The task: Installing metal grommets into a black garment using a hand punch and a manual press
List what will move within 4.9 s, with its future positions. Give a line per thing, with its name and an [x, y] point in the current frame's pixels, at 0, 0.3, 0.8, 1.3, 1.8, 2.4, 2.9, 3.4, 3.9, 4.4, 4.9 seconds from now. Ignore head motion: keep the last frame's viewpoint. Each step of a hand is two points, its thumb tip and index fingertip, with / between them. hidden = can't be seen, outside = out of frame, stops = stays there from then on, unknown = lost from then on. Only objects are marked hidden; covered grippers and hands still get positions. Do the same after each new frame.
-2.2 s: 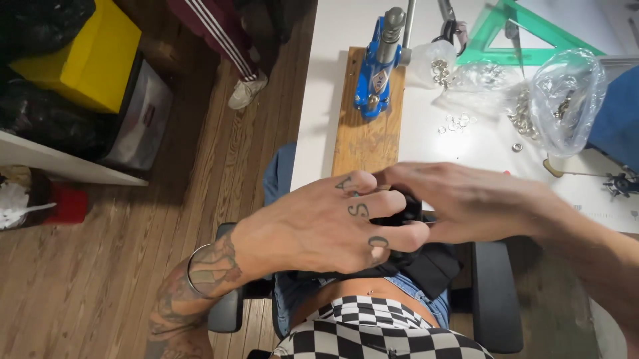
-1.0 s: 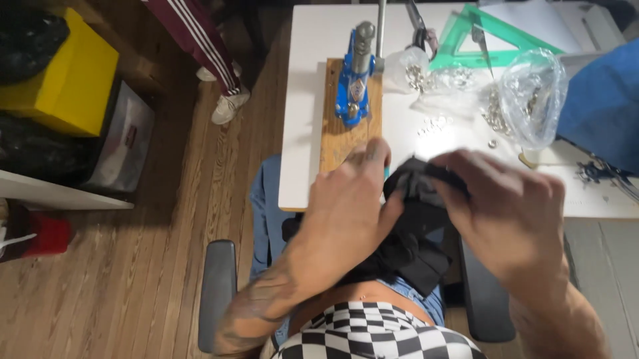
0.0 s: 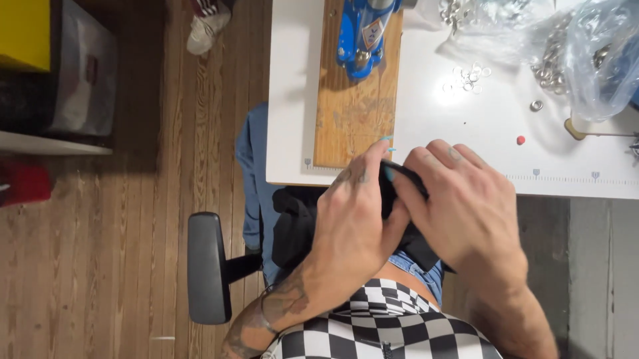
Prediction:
black garment: [391, 214] [390, 222] [380, 217] [383, 215] [388, 223] [386, 234] [376, 233] [364, 233] [363, 231] [364, 225] [356, 195]
left hand: [397, 199]/[388, 148] [357, 189]/[377, 169] [361, 193]/[359, 200] [373, 180]/[381, 188] [379, 184]/[380, 197] [388, 212]/[391, 203] [384, 208]/[385, 195] [373, 207]/[368, 188] [375, 200]/[372, 191] [380, 185]/[363, 180] [354, 79]/[346, 69]
right hand: [398, 175]/[418, 184] [409, 184]/[432, 187] [421, 173]/[415, 182] [414, 185]/[402, 179] [427, 183]/[418, 183] [425, 197]/[424, 194] [408, 189]/[402, 195] [402, 194]/[411, 194] [399, 179]/[407, 189] [406, 166]/[409, 174] [373, 62]/[379, 71]

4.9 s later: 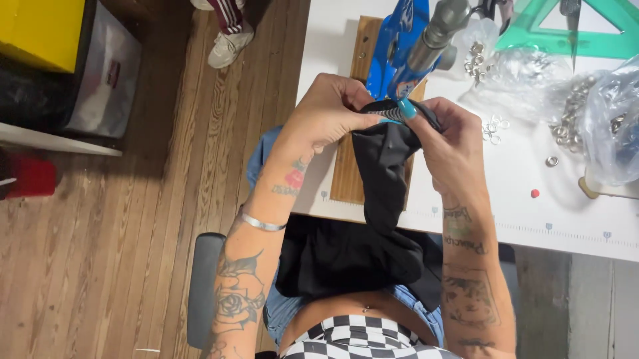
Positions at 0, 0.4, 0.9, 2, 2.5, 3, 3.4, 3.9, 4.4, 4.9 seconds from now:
black garment: [374, 234] [372, 227] [403, 241] [409, 324] [401, 322] [396, 324] [402, 326] [396, 305] [368, 242] [370, 214]
left hand: [382, 122]/[375, 111] [386, 113]/[378, 101] [409, 212]/[409, 197] [417, 309]/[420, 296] [419, 304]/[423, 285] [424, 307]/[422, 291] [415, 318]/[420, 296] [406, 282]/[417, 262] [383, 134]/[382, 120] [371, 107]/[375, 89]
right hand: [404, 109]/[409, 118] [404, 95]/[411, 104] [431, 206]/[425, 202] [441, 275]/[437, 281] [440, 282]/[448, 291] [446, 277]/[443, 286] [441, 277]/[440, 287] [439, 246]/[446, 262] [404, 108]/[407, 127] [400, 83]/[404, 100]

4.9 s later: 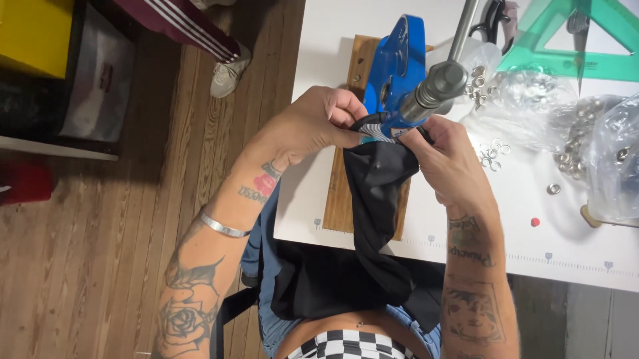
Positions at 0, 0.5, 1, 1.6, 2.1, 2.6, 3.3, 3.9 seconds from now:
black garment: [364, 259] [358, 263] [360, 265] [362, 267] [358, 280] [362, 290] [365, 273] [361, 263]
left hand: [366, 144]/[370, 124] [358, 141]/[358, 122] [373, 138]/[365, 119] [374, 141]/[370, 106] [365, 145]/[379, 130] [383, 143]/[386, 126] [382, 142]/[390, 120] [383, 143]/[386, 119]
right hand: [397, 123]/[400, 140] [392, 122]/[396, 143] [395, 123]/[383, 122] [391, 120]/[391, 137] [390, 121]/[415, 150] [387, 125]/[376, 128] [394, 123]/[394, 136] [398, 128]/[400, 139]

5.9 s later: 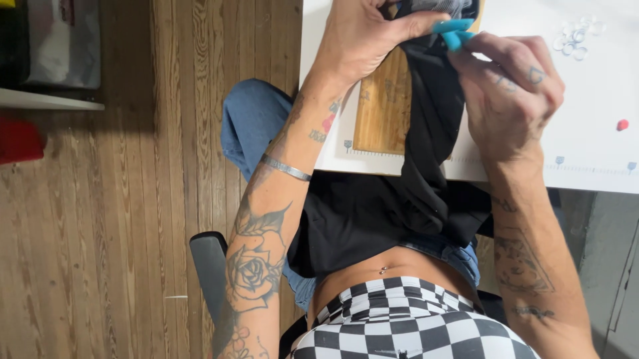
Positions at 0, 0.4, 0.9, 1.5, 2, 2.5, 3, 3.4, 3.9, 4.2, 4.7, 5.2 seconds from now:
black garment: [399, 199] [414, 195] [421, 193] [417, 199] [420, 204] [422, 206] [415, 209] [409, 213] [420, 212] stops
small metal washer ring: hidden hidden hidden hidden [534, 80] [550, 108] [567, 137] [518, 83] hidden hidden hidden hidden
right hand: [459, 48]/[452, 51] [476, 57]/[464, 54] [564, 94]/[623, 44] [490, 116]/[511, 69] [505, 129]/[539, 79] [492, 169]/[526, 116] [586, 130]/[588, 124] [543, 76]/[563, 55] [452, 8]/outside [442, 9]/outside outside [439, 4]/[458, 14]

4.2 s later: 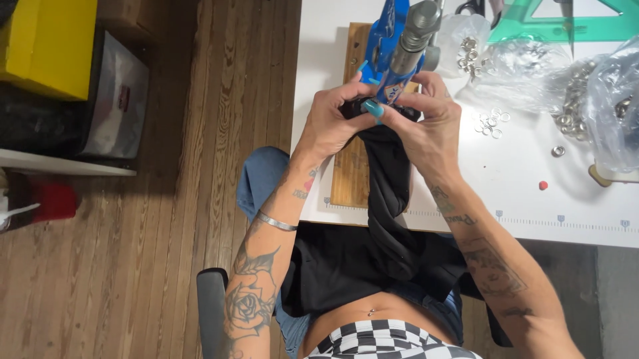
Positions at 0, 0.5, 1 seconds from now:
left hand: [384, 118]/[381, 94] [384, 115]/[360, 79] unknown
right hand: [371, 109]/[382, 93] [376, 104]/[378, 92] [369, 106]/[383, 111]

